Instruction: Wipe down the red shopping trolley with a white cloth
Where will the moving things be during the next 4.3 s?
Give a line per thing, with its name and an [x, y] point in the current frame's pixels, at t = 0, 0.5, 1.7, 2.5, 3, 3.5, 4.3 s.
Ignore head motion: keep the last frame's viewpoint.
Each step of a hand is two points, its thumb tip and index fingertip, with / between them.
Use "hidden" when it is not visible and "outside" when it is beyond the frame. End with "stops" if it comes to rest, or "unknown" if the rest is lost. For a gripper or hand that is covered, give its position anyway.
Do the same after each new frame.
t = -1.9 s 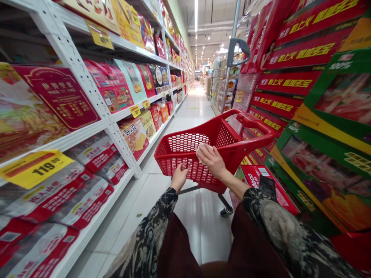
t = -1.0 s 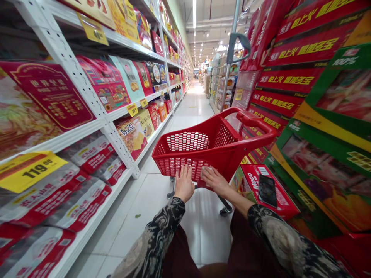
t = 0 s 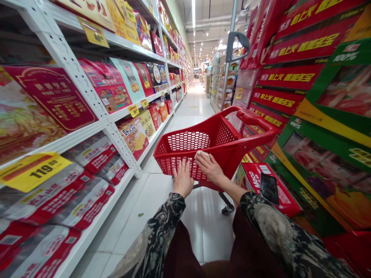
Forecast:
red shopping trolley: [209, 152] [209, 152] [213, 153] [209, 151] [207, 150] [206, 149] [201, 152]
white cloth: [201, 157] [187, 149] [180, 173] [170, 153] [175, 151] [186, 163] [233, 127]
left hand: [190, 178]/[188, 161] [179, 180]/[177, 164] [154, 178]/[156, 162] [158, 186]/[159, 169] [165, 183]/[166, 167] [168, 181]/[170, 164] [183, 160]/[185, 145]
right hand: [202, 167]/[196, 161] [190, 161]/[183, 156] [182, 181]/[175, 178] [173, 164]/[167, 159] [180, 163]/[173, 159] [191, 171]/[184, 168] [239, 134]/[230, 126]

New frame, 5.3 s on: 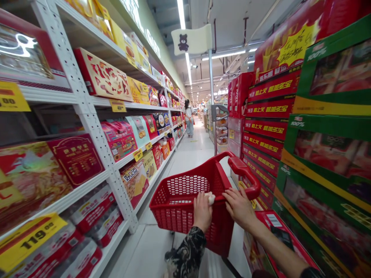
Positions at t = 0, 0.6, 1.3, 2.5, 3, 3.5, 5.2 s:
white cloth: [210, 198] [206, 200] [186, 204] [177, 206] [180, 210] [174, 208] [174, 216]
left hand: [206, 205]/[209, 196] [200, 208]/[204, 197] [185, 208]/[188, 200] [173, 210]/[177, 202] [179, 214]/[180, 206] [173, 213]/[174, 205] [170, 222]/[174, 211]
right hand: [228, 200]/[222, 193] [229, 202]/[222, 194] [230, 201]/[225, 195] [219, 200]/[217, 198] [209, 206]/[209, 204] [209, 206]/[209, 203] [221, 202]/[214, 188]

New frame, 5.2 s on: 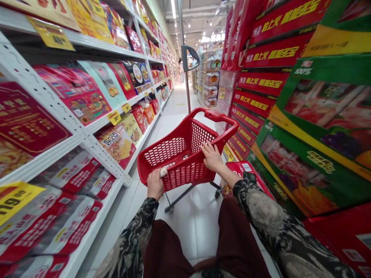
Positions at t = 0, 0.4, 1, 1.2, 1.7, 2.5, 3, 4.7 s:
red shopping trolley: [185, 156] [184, 150] [177, 151] [177, 150] [181, 150] [183, 150] [183, 153] [185, 155]
white cloth: [162, 172] [176, 160] [196, 152] [197, 141] [189, 155] [197, 149] [192, 152] [169, 172]
left hand: [158, 177]/[162, 168] [179, 165]/[180, 159] [163, 172]/[158, 165] [164, 175]/[160, 167] [169, 178]/[165, 171] [174, 183]/[172, 172] [167, 186]/[164, 174] [165, 191]/[164, 175]
right hand: [206, 158]/[201, 146] [189, 168]/[188, 157] [197, 161]/[196, 155] [200, 149]/[200, 139] [189, 155]/[191, 153] [197, 154]/[194, 147] [193, 157]/[190, 151] [175, 174]/[169, 170]

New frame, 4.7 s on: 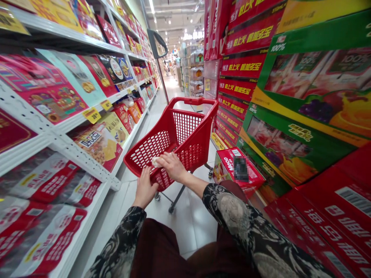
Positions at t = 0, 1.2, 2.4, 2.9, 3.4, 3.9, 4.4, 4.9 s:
red shopping trolley: [173, 143] [171, 144] [179, 142] [183, 140] [182, 137] [179, 137] stops
white cloth: [157, 161] [175, 149] [175, 163] [198, 145] [202, 159] [181, 164] hidden hidden
left hand: [154, 183]/[152, 166] [168, 170]/[168, 171] unknown
right hand: [164, 163]/[157, 159] [179, 148]/[174, 150] [178, 166]/[174, 166] [200, 151]/[199, 141] [203, 162]/[201, 154] [187, 168]/[181, 167] [170, 179]/[165, 180] [173, 189]/[172, 189]

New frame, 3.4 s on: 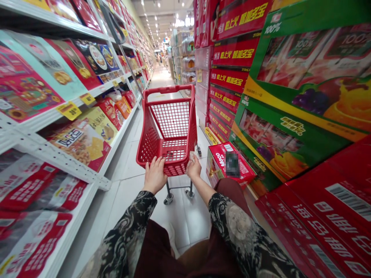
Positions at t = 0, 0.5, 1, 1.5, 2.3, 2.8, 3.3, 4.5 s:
white cloth: [192, 157] [168, 164] hidden hidden [171, 156] [157, 160] [159, 160] [178, 164]
left hand: [163, 173]/[165, 159] [159, 171]/[165, 158] [163, 165]/[169, 158] [169, 166]/[170, 160] [144, 175]/[145, 161] [144, 179]/[146, 161] [151, 180]/[152, 164] [154, 179]/[160, 160]
right hand: [193, 160]/[191, 151] [175, 168]/[168, 167] [156, 180]/[151, 182] [161, 190]/[160, 189] [180, 161]/[171, 156] [159, 168]/[151, 162] [163, 170]/[156, 161] [185, 172]/[177, 169]

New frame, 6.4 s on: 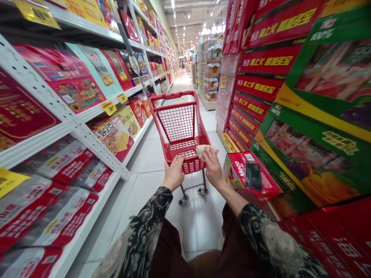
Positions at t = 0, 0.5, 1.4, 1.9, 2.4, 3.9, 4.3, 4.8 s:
white cloth: [203, 151] [196, 147] [197, 150] [195, 151] [204, 150] [185, 160] [193, 159] [198, 157]
left hand: [180, 171]/[184, 158] [177, 164]/[182, 155] [178, 164]/[175, 156] [176, 169]/[178, 159] [176, 170]/[177, 160] [183, 164]/[184, 157] [189, 163]/[192, 157] [195, 163]/[199, 155]
right hand: [207, 162]/[201, 153] [196, 153]/[193, 149] [195, 157]/[191, 153] [195, 159]/[191, 153] [201, 154]/[197, 154] [207, 158]/[203, 149] [206, 162]/[200, 151] [206, 163]/[201, 150]

